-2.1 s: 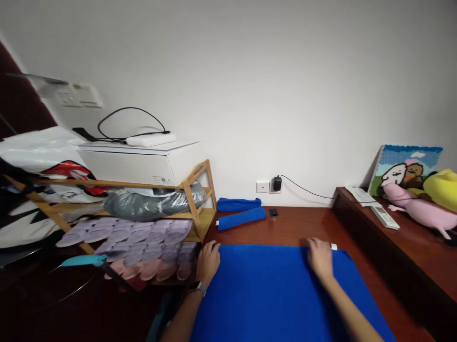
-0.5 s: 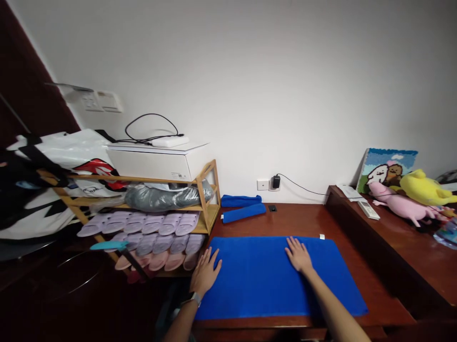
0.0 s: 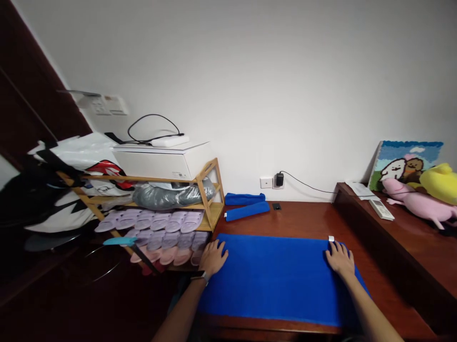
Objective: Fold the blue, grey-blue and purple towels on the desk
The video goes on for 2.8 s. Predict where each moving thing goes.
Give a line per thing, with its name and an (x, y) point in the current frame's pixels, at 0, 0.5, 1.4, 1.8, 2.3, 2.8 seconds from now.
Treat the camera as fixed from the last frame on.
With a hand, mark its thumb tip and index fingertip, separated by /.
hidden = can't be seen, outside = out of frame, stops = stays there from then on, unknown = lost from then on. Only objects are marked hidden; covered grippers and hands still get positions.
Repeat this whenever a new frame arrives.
left hand: (225, 249)/(225, 241) (234, 244)/(231, 234) (219, 287)/(219, 269) (218, 282)/(219, 267) (219, 281)/(220, 265) (225, 258)/(226, 250)
right hand: (326, 248)/(328, 240) (317, 248)/(316, 238) (343, 294)/(339, 274) (338, 288)/(337, 275) (327, 286)/(327, 269) (306, 264)/(306, 254)

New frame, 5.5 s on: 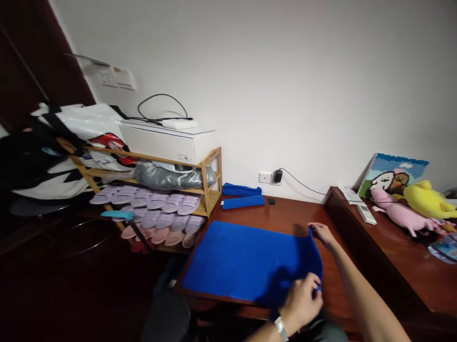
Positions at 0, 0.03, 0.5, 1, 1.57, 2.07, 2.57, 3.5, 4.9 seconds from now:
blue towel: (256, 262) (253, 263) (224, 269) (223, 266) (206, 264) (267, 293) (274, 267) (271, 264) (269, 262)
left hand: (319, 297)/(320, 284) (309, 290)/(309, 277) (187, 280)/(189, 282) (178, 287)/(182, 287) (168, 254)/(168, 253) (221, 225)/(219, 223) (248, 212)/(245, 214) (243, 275)/(241, 270) (266, 243)/(268, 233)
right hand: (308, 223)/(306, 226) (304, 221)/(302, 224) (218, 222)/(215, 222) (212, 227)/(211, 224) (259, 222)/(263, 222) (327, 239)/(318, 235) (315, 225)/(309, 221) (279, 265)/(277, 253) (276, 241)/(277, 230)

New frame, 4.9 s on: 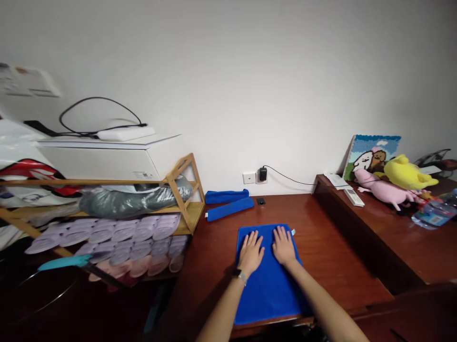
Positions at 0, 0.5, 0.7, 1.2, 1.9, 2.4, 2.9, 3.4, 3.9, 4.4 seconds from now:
left hand: (261, 250)/(261, 238) (255, 271)/(253, 255) (260, 273)/(261, 257) (242, 292)/(240, 272) (252, 290)/(249, 270) (257, 282)/(254, 264) (251, 286)/(247, 268) (258, 275)/(257, 259) (245, 274)/(240, 259) (246, 273)/(242, 257)
right hand: (271, 245)/(271, 233) (280, 262)/(282, 248) (273, 262)/(275, 247) (281, 272)/(283, 256) (287, 285)/(289, 267) (271, 278)/(273, 261) (286, 281)/(291, 264) (272, 271)/(274, 255) (281, 271)/(285, 256) (281, 270)/(285, 255)

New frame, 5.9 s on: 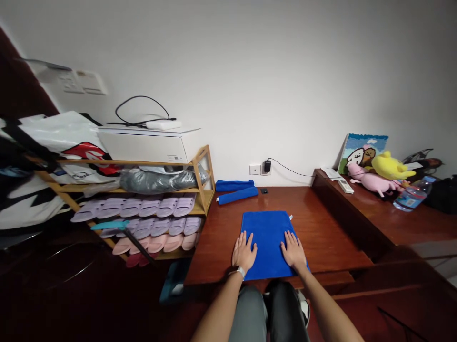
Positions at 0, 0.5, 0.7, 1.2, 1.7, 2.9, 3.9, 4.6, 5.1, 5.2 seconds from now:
left hand: (253, 244)/(252, 233) (254, 244)/(252, 232) (253, 243)/(252, 232) (257, 236)/(257, 226) (250, 226)/(244, 218) (252, 219)/(248, 212) (252, 220)/(249, 212) (252, 222)/(252, 214) (253, 221)/(251, 214) (247, 218)/(248, 213)
right hand: (282, 242)/(285, 232) (282, 242)/(285, 232) (282, 242)/(285, 232) (268, 233)/(266, 225) (278, 225)/(280, 217) (275, 218)/(279, 211) (279, 217)/(281, 211) (278, 218)/(281, 211) (273, 224)/(276, 216) (269, 235)/(272, 226)

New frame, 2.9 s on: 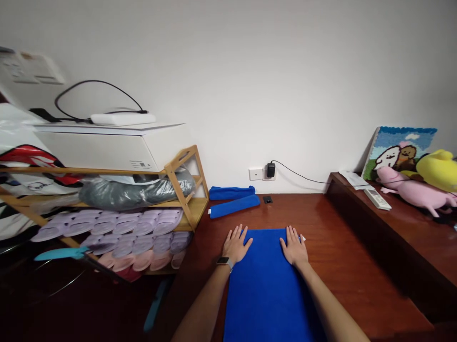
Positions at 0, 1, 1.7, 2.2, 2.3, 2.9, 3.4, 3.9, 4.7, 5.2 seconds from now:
left hand: (252, 239)/(248, 228) (252, 240)/(249, 229) (252, 243)/(253, 231) (254, 243)/(252, 232) (246, 240)/(247, 231) (218, 280)/(222, 269) (217, 278)/(220, 267) (259, 244)/(261, 233) (251, 256)/(250, 242) (258, 289)/(258, 267)
right hand: (282, 239)/(288, 228) (287, 238)/(290, 227) (286, 238)/(290, 228) (279, 249)/(284, 236) (274, 267)/(279, 251) (313, 289)/(313, 274) (307, 295)/(305, 274) (267, 243)/(267, 232) (280, 258)/(282, 244) (277, 289)/(279, 269)

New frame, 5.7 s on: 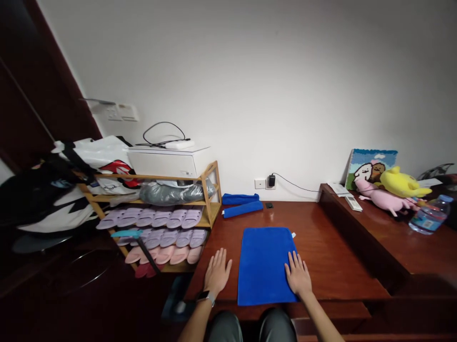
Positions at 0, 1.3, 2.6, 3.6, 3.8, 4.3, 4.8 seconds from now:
blue towel: (268, 263) (301, 241) (308, 215) stops
blue towel: (243, 209) (243, 209) (243, 209) (243, 209) (243, 210) (255, 229) (264, 247)
left hand: (229, 261)/(227, 249) (220, 260)/(214, 250) (214, 270)/(216, 264) (219, 265)/(215, 254) (219, 267)/(214, 254) (219, 263)/(214, 252) (221, 260)/(215, 250)
right hand: (286, 264)/(289, 252) (296, 247)/(297, 238) (306, 223)/(305, 216) (235, 222)/(232, 215) (224, 218)/(227, 210) (244, 246)/(245, 244) (262, 263)/(261, 272)

